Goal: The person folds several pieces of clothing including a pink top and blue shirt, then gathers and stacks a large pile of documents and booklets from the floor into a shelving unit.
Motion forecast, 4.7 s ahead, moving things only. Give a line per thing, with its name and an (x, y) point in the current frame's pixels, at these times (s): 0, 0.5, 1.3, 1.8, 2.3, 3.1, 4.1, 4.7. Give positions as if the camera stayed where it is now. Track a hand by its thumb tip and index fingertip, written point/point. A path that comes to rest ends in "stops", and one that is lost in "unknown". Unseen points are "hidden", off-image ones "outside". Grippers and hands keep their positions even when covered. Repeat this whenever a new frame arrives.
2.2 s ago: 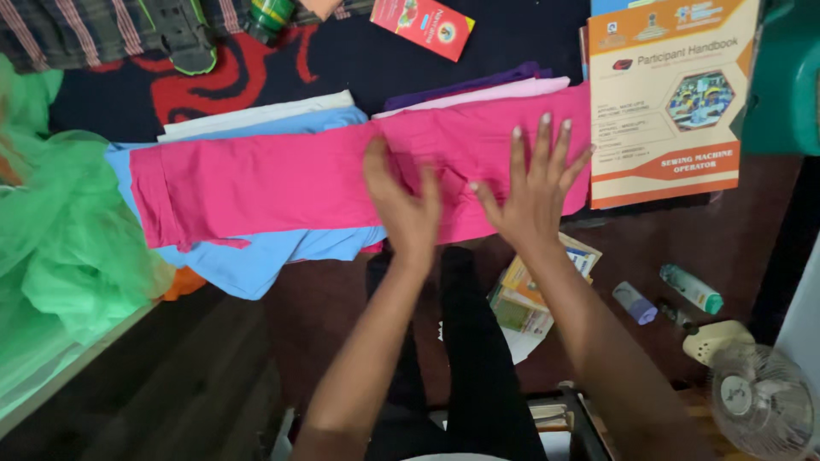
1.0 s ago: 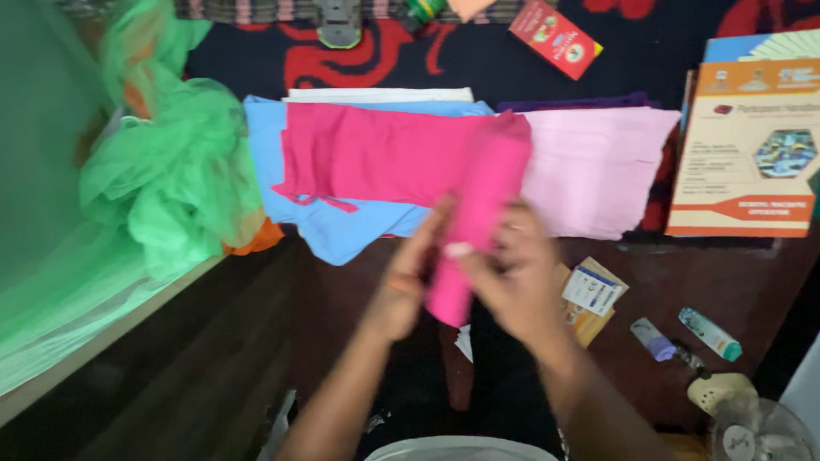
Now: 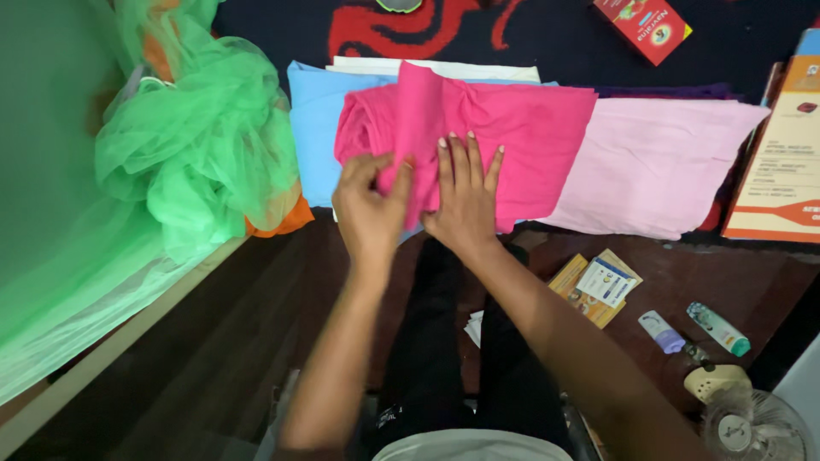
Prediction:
bright pink garment: (471, 147) (638, 216) (697, 191) (497, 157) (638, 186) (606, 169) (558, 204) (558, 193)
left hand: (411, 165)/(393, 158) (500, 287)/(463, 255) (590, 281)/(587, 183) (410, 138)/(434, 126) (654, 384)/(652, 266) (589, 233)/(596, 170) (533, 250)/(556, 161) (520, 236)/(557, 152)
right hand: (426, 199)/(446, 141) (562, 248)/(586, 223) (621, 208)/(640, 185) (506, 217)/(521, 178) (639, 238)/(628, 205) (656, 215)/(713, 208) (583, 204)/(639, 167) (598, 184)/(654, 154)

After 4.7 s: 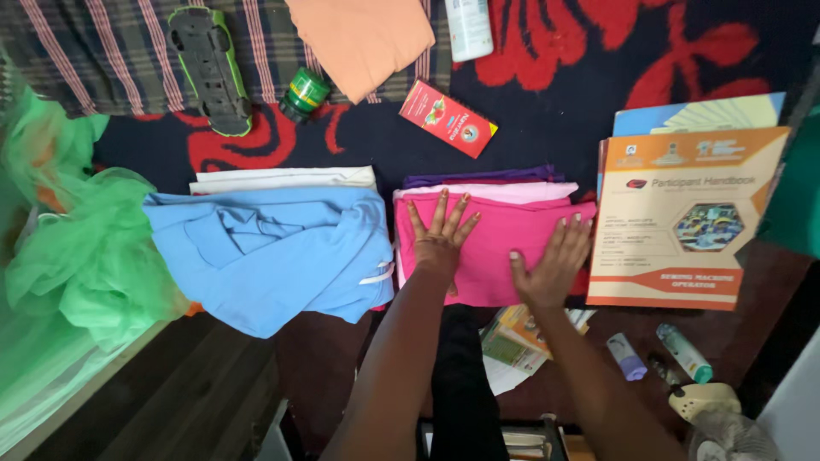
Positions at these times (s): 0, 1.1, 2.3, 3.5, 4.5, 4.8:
bright pink garment: (493, 246) (462, 306) stops
pink and yellow toy horse carriage: hidden outside outside outside (230, 166) (294, 271)
left hand: (448, 297)/(479, 214) (423, 115)/(337, 46) (354, 161)/(302, 103) (194, 130)/(129, 66) (169, 215)/(161, 194) (220, 350)/(186, 280)
right hand: (515, 248)/(565, 220) (522, 212)/(571, 208) (512, 260)/(567, 254) outside (347, 217)/(354, 202) (453, 311)/(463, 288)

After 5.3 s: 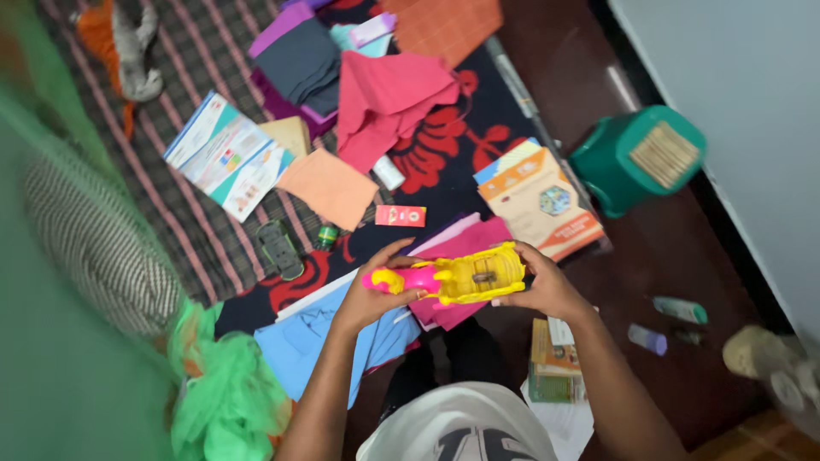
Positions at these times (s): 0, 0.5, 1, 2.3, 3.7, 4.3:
pink and yellow toy horse carriage: (448, 277) (551, 291) (635, 340) outside outside outside
left hand: (422, 294)/(413, 243) (496, 272)/(492, 239) (590, 308)/(606, 282) outside outside outside
right hand: (496, 302)/(502, 244) (578, 342)/(613, 299) (640, 396)/(696, 369) outside outside outside

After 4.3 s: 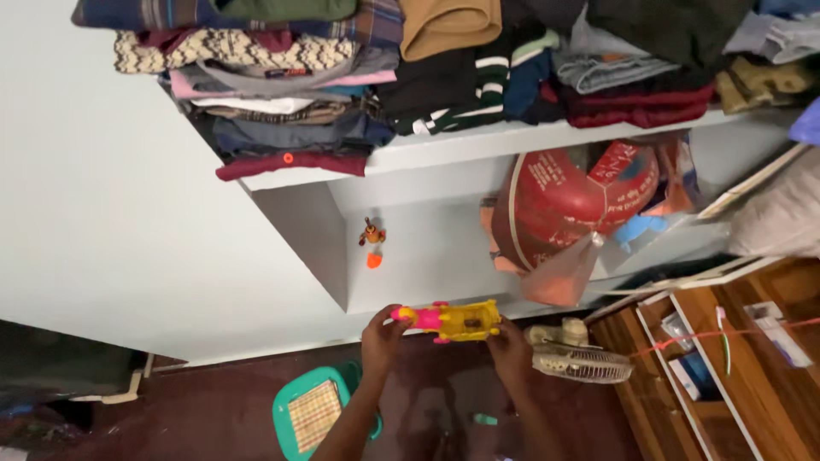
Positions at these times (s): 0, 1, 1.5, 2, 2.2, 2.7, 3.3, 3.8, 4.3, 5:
pink and yellow toy horse carriage: (448, 320) (447, 261) (437, 208) (431, 208) (434, 210) (423, 222) stops
left hand: (406, 320)/(400, 307) (417, 255)/(412, 249) (412, 206)/(409, 201) (413, 213)/(397, 194) (415, 218)/(393, 194) (438, 249)/(437, 215) (449, 300)/(451, 261) (465, 371)/(460, 329) outside/(504, 428) outside
right hand: (489, 333)/(497, 322) (480, 258)/(483, 249) (465, 214)/(464, 204) (458, 211)/(460, 198) (457, 219)/(468, 202) (465, 246)/(466, 219) (471, 299)/(475, 267) (487, 373)/(506, 340) outside/(569, 455) outside

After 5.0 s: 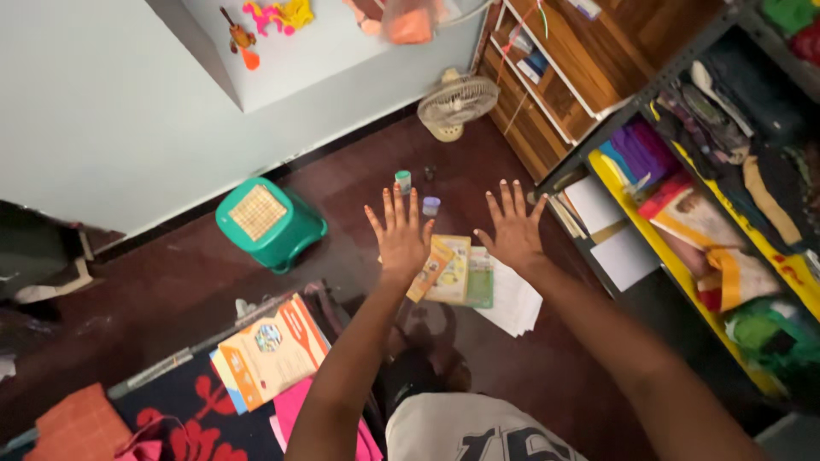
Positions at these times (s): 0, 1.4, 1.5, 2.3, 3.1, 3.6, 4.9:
left hand: (432, 223)/(410, 190) (541, 337)/(516, 307) (535, 336)/(512, 306) (477, 289)/(464, 269) (497, 275)/(497, 257) (530, 286)/(536, 268) (523, 326)/(515, 312)
right hand: (477, 232)/(491, 191) (589, 319)/(596, 284) (585, 321)/(590, 286) (506, 293)/(504, 272) (508, 290)/(507, 272) (532, 313)/(540, 295) (533, 322)/(531, 321)

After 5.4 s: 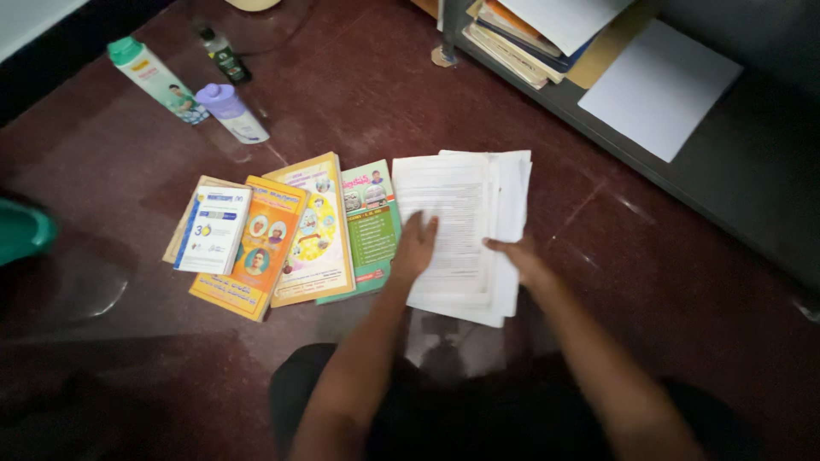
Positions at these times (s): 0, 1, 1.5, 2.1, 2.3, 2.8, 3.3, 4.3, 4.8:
stack of white papers: (461, 233) (482, 237) (499, 195) (497, 213) (500, 219) (497, 223) (497, 213) (492, 217) (498, 226)
left hand: (437, 222)/(422, 213) (456, 238)/(449, 227) (458, 223)/(443, 196) (462, 236)/(451, 206) (461, 243)/(454, 215) (460, 239)/(452, 218) (459, 240)/(449, 211) (452, 239)/(442, 217) (458, 246)/(446, 209)
right hand: (486, 245)/(491, 231) (506, 248)/(516, 234) (515, 229)/(530, 211) (597, 221)/(569, 193) (581, 213)/(561, 199) (584, 214)/(562, 201) (553, 228)/(546, 208) (543, 233)/(546, 217) (561, 222)/(553, 210)

